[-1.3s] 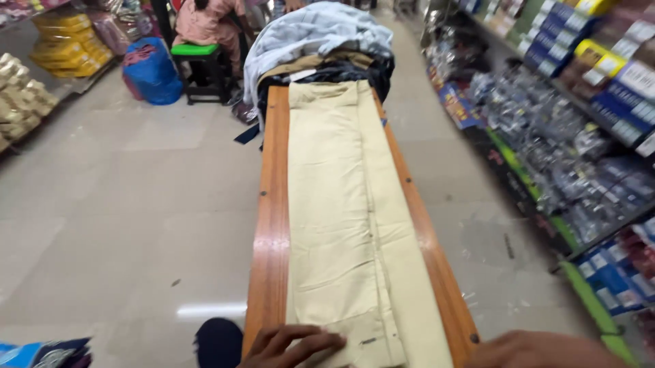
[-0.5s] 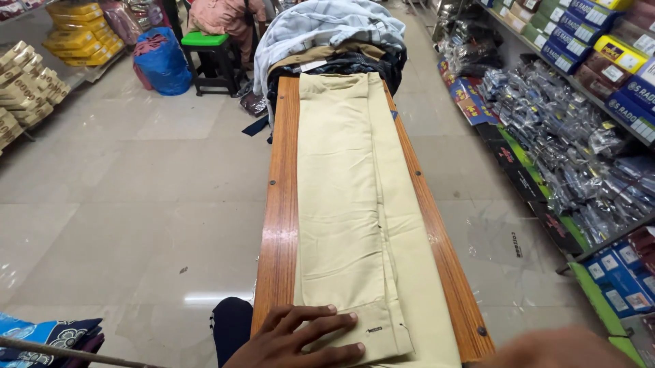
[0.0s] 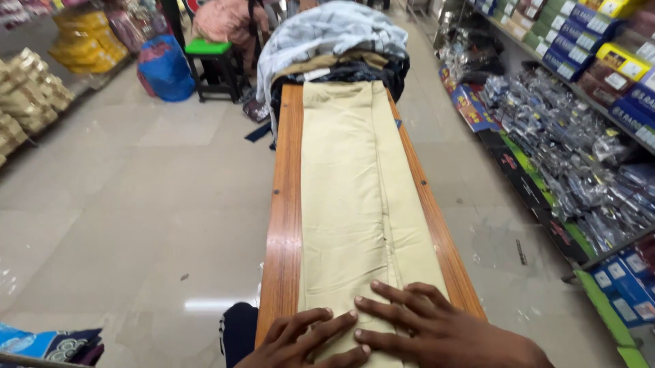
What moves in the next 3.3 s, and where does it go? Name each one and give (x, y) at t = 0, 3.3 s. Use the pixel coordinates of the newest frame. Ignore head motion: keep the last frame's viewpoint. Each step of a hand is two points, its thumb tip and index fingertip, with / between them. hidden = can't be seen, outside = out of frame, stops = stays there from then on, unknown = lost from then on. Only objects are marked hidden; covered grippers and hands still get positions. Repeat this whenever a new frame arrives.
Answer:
pale yellow folded shirt: (361, 219) (347, 197)
left hand: outside/(361, 343) (372, 350)/(366, 322)
right hand: outside/(362, 323) (307, 126)/(309, 117)

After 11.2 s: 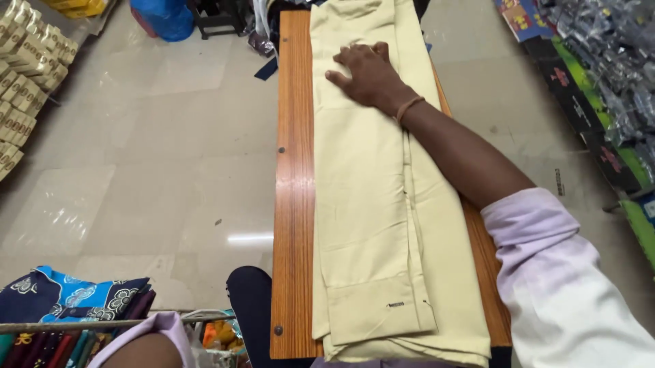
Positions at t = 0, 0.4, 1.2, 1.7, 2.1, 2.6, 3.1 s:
pale yellow folded shirt: (381, 158) (375, 151) (380, 144) (372, 147) (374, 145) stops
right hand: (328, 72)/(337, 58) (322, 71)/(333, 58) (325, 64)/(332, 35) (309, 66)/(315, 51) (305, 63)/(307, 38) (305, 63)/(313, 38) (307, 78)/(310, 50)

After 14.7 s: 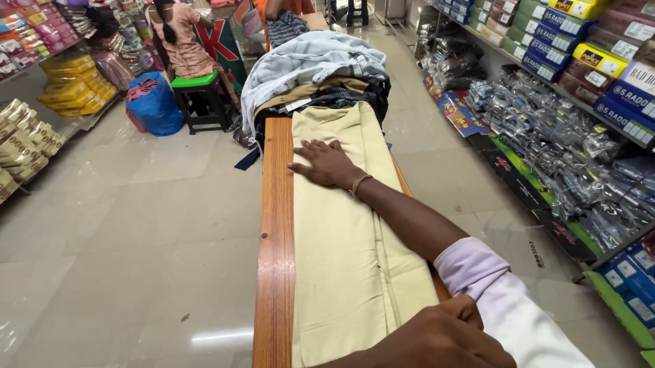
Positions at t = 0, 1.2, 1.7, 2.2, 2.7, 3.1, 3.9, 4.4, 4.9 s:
left hand: (484, 367)/(470, 366) (469, 365)/(472, 365) (455, 366)/(444, 360) (519, 330)/(558, 287) (482, 279)/(520, 249) (477, 307)/(508, 301) (472, 322)/(502, 287) outside/(507, 293) outside/(503, 292)

